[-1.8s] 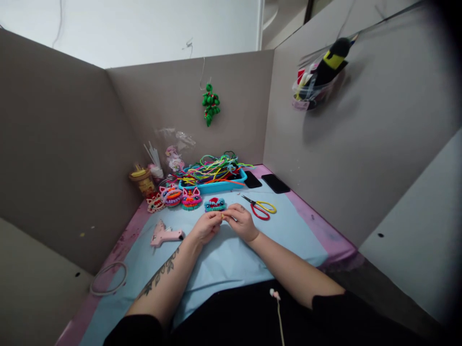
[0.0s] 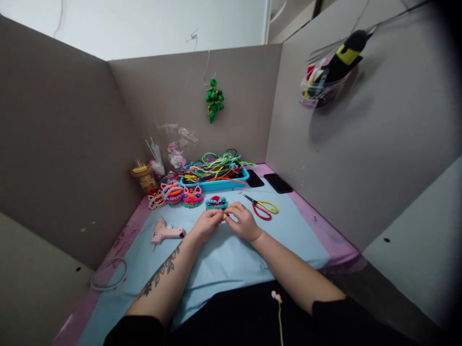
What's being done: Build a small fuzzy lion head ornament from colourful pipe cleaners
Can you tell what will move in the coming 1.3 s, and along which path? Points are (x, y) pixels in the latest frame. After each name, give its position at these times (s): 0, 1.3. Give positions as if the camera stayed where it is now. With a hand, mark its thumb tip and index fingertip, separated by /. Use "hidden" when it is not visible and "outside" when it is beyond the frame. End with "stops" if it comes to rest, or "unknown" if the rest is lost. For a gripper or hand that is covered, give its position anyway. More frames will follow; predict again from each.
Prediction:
small yellow pipe cleaner coil: (224, 216) (224, 200)
left hand: (224, 212)/(221, 221) (209, 207)/(212, 206)
right hand: (227, 216)/(223, 214) (225, 202)/(224, 203)

